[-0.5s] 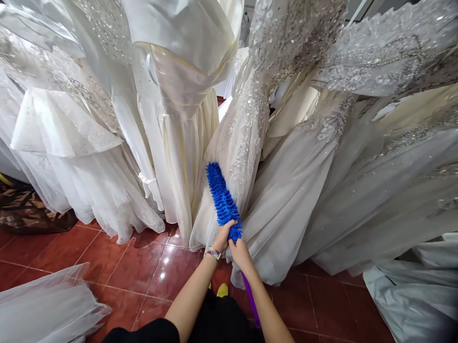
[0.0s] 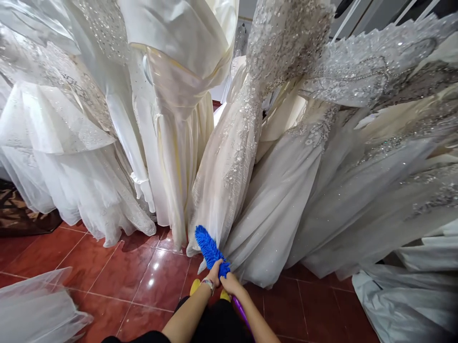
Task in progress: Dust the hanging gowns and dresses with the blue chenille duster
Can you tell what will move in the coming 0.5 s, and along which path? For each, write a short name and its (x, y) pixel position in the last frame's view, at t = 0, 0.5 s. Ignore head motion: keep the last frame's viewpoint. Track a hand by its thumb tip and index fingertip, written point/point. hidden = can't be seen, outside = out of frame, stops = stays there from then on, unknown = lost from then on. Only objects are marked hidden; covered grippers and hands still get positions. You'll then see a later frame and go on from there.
blue chenille duster with purple handle: (213, 254) (211, 241)
right hand: (222, 278)/(221, 283) (236, 270)/(236, 274)

